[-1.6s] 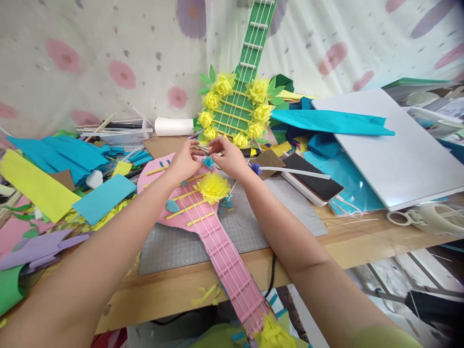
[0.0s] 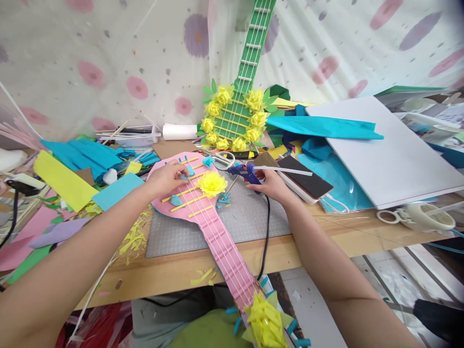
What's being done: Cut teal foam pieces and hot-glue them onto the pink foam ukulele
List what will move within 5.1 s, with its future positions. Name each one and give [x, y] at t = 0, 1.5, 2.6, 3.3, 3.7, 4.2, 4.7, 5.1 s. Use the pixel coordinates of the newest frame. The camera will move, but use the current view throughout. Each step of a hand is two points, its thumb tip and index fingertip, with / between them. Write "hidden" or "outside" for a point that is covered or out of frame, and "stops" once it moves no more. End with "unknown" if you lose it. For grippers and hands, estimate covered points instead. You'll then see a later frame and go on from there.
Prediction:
small teal petal: [189, 171] [189, 170] [195, 164] [197, 162] [201, 165] [208, 163] stops
left hand: [188, 181]/[187, 178] [193, 174]/[185, 169] [197, 165]/[195, 163] [199, 164]/[196, 161] [205, 165]/[200, 165] [210, 164]/[206, 165] stops
right hand: [247, 186]/[254, 176] [243, 182]/[247, 173] [240, 178]/[245, 177] [239, 177]/[244, 177] [238, 174]/[240, 174] [233, 178]/[235, 176] [234, 177]/[233, 172] [234, 177]/[233, 172]

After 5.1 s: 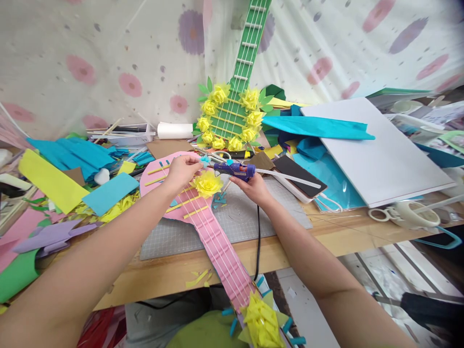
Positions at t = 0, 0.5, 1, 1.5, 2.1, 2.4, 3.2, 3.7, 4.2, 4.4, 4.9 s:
blue hot glue gun: [239, 171] [238, 172] [247, 169] [251, 166] [253, 165] [257, 165] [253, 172] stops
small teal petal: [204, 164] [204, 164] [186, 162] [181, 165] [183, 165] [183, 164] [185, 162] [191, 163] [196, 162] [199, 166] [202, 164]
left hand: [206, 165]/[203, 165] [206, 165]/[203, 164] [189, 163]/[185, 162] [184, 165]/[182, 164] [185, 166]/[183, 164] [185, 165]/[183, 163] [188, 165]/[185, 163] [190, 164]/[187, 164] [191, 165]/[191, 165] [195, 170]/[194, 167] [198, 171]/[199, 168]
right hand: [230, 177]/[229, 172] [230, 179]/[230, 175] [240, 174]/[244, 171] [244, 171]/[250, 173] [246, 170]/[251, 173] [249, 169]/[255, 172] [253, 186]/[264, 178] [204, 169]/[205, 157] [202, 164]/[201, 155] [205, 162]/[204, 154] [206, 163]/[204, 154]

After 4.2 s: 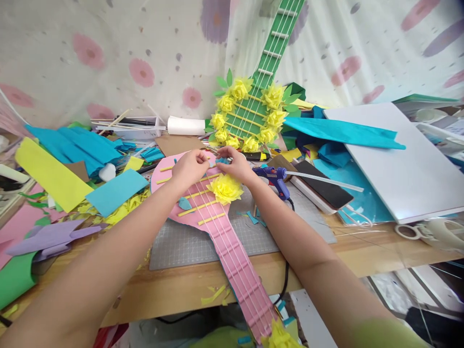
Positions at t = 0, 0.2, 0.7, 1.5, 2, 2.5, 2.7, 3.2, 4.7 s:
left hand: [207, 165]/[206, 165] [211, 170]/[209, 167] [214, 171]/[214, 168] [215, 168]/[214, 166] [216, 165]/[207, 155] [217, 165]/[207, 153] [216, 166]/[206, 152] [187, 163]/[182, 161] [196, 168]/[192, 162]
right hand: [218, 164]/[217, 154] [221, 162]/[220, 153] [221, 163]/[220, 154] [222, 163]/[221, 154] [222, 163]/[220, 155] [221, 162]/[221, 155] [224, 159]/[222, 152] [235, 148]/[230, 144] [265, 182]/[268, 181]

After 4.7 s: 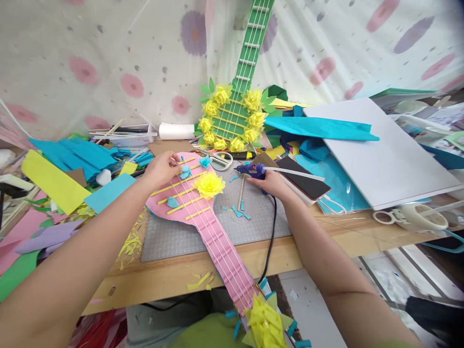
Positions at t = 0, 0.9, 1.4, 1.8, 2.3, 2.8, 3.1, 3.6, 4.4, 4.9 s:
blue hot glue gun: [254, 171] [244, 173] [244, 172] [245, 171] [246, 171] [249, 170] [250, 172] [253, 169] stops
small teal petal: [181, 162] [208, 166] [208, 166] [209, 165] [210, 164] [221, 154] [217, 150] [211, 147] [209, 151] [218, 154]
left hand: [183, 169]/[180, 164] [207, 170]/[205, 172] [206, 170]/[205, 170] unknown
right hand: [248, 179]/[253, 178] [235, 178]/[240, 185] [234, 178]/[239, 182] [235, 177]/[238, 181] [239, 176]/[242, 174] [242, 175]/[248, 173] [251, 187]/[262, 185] [215, 153]/[217, 152] [210, 154]/[214, 154] [222, 154]/[223, 152]

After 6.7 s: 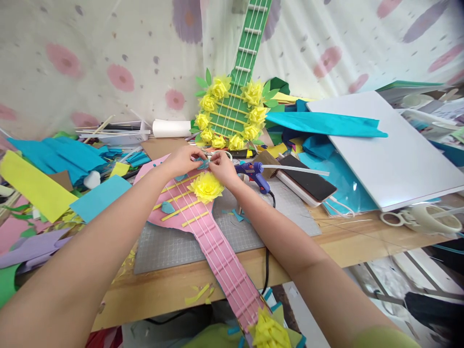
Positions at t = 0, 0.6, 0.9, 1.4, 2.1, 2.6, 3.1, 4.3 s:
blue hot glue gun: [253, 171] [253, 171] [253, 171] [253, 171] [253, 171] [253, 171] [253, 171] [256, 162]
left hand: [201, 163]/[206, 161] [202, 163]/[206, 161] [201, 163]/[206, 162] [198, 161]/[203, 156] [151, 171]/[153, 164] [171, 173]/[166, 177] [182, 171]/[179, 172] [181, 169]/[177, 166]
right hand: [209, 165]/[212, 160] [210, 169]/[211, 159] [207, 170]/[208, 157] [205, 168]/[210, 155] [219, 165]/[219, 161] [225, 175]/[223, 172] [259, 189]/[274, 191] [245, 167]/[252, 173]

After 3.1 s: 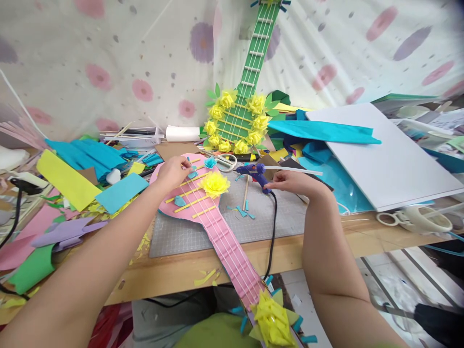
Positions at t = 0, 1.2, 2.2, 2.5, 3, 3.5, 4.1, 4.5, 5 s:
blue hot glue gun: [254, 173] [258, 163] [245, 170] [245, 170] [244, 169] [245, 170] [259, 162] [255, 168] [255, 170]
small teal petal: hidden [185, 164] [212, 170] [213, 171] [215, 171] [212, 170] [210, 160] [209, 156] [207, 155]
left hand: [193, 169]/[190, 170] [191, 168]/[189, 166] [221, 173]/[203, 158] [222, 173]/[205, 157] [224, 175]/[211, 158] [218, 173]/[204, 156] [217, 164]/[210, 157] [217, 158]/[215, 160] [218, 153]/[219, 154]
right hand: [262, 187]/[275, 189] [249, 167]/[255, 174] [235, 176]/[236, 177] [235, 176]/[236, 176] [234, 176]/[235, 175] [235, 176]/[236, 176] [250, 165]/[252, 169] [247, 172]/[252, 175] [250, 185]/[262, 187]

